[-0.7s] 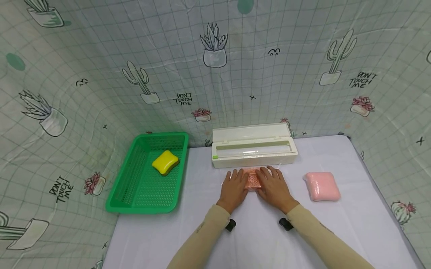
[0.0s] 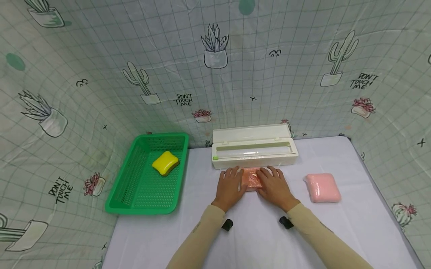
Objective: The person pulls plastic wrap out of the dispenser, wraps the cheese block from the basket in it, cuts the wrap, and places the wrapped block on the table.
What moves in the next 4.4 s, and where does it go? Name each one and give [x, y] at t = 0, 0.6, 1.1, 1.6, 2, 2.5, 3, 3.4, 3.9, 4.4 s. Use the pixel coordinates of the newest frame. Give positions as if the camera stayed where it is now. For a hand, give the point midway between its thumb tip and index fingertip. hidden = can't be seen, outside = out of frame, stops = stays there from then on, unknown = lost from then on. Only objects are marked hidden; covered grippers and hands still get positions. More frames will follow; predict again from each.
left hand: [245, 175] [217, 156] stops
right hand: [259, 179] [258, 176] [255, 174] [243, 170] [228, 164] [220, 159] [217, 158] [218, 158] [221, 157] [225, 157]

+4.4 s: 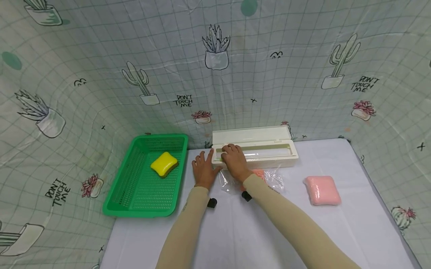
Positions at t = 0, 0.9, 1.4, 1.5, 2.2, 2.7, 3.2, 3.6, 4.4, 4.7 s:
green cutter slider: hidden [251, 158] [254, 157] [254, 157] [283, 156] [287, 155] [289, 155] [294, 155] stops
right hand: [224, 159] [252, 157] [255, 157] [255, 157] [284, 155] [288, 155] [290, 155] [296, 155] [296, 155] [289, 156]

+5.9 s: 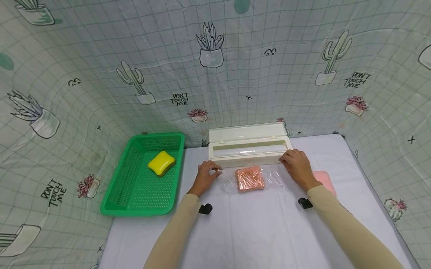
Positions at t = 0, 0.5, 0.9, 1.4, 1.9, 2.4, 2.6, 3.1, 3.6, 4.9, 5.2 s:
clear plastic wrap sheet: [251, 176] [250, 177] [251, 177] [251, 177] [250, 177] [249, 178] [251, 179] [254, 189] [250, 184] [246, 181] [247, 180]
left hand: [224, 170] [218, 179] [230, 172] [229, 177] [237, 177] [247, 183] [246, 182] [246, 184] [254, 193] [247, 183] [251, 187]
right hand: [281, 160] [284, 170] [283, 175] [283, 179] [274, 172] [260, 177] [259, 179] [265, 183] [265, 189] [254, 188] [253, 188]

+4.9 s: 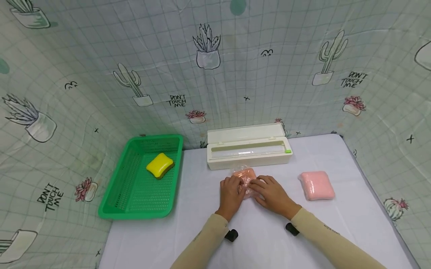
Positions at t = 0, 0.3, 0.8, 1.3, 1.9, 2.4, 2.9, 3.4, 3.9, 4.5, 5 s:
pink cheese block: [245, 182] [246, 181] [246, 181] [246, 186] [248, 188] stops
clear plastic wrap sheet: [245, 182] [246, 181] [246, 181] [246, 185] [247, 185] [245, 184] [248, 188] stops
left hand: [246, 184] [250, 188] [248, 190] [247, 193] [237, 174] [236, 173] [242, 175] [244, 182] [247, 187] [252, 192] [253, 192]
right hand: [253, 189] [252, 188] [254, 188] [252, 193] [248, 167] [249, 168] [252, 175] [253, 185] [252, 188] [253, 186] [257, 184]

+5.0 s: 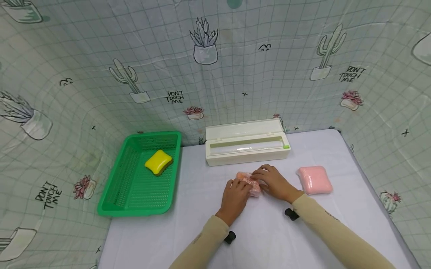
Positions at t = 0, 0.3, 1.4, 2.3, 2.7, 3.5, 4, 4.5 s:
pink cheese block: [248, 185] [250, 188] [257, 195] [309, 212] [320, 210] stops
clear plastic wrap sheet: [248, 185] [250, 188] [257, 195] [309, 212] [320, 210] stops
left hand: [251, 188] [248, 183] [253, 195] [301, 213] [311, 213] [312, 210] [267, 187] [228, 162]
right hand: [256, 180] [257, 180] [262, 193] [313, 210] [324, 209] [331, 207] [311, 194] [283, 167]

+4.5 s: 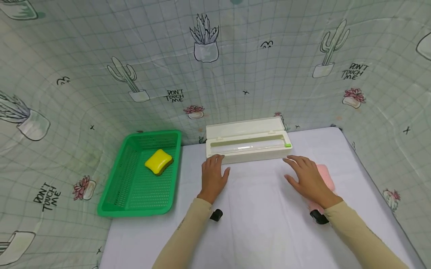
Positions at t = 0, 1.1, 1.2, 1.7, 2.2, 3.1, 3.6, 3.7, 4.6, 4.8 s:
clear plastic wrap sheet: hidden [247, 149] [247, 149] [246, 149] [246, 149] [247, 148] [246, 146] [246, 145] [246, 138] [246, 136]
left hand: [229, 161] [224, 151] [223, 152] [220, 151] [217, 150] [216, 147] [215, 145] [215, 144] [211, 135] [210, 133]
right hand: [285, 166] [274, 146] [274, 147] [276, 143] [278, 142] [279, 140] [279, 136] [280, 136] [283, 126] [284, 123]

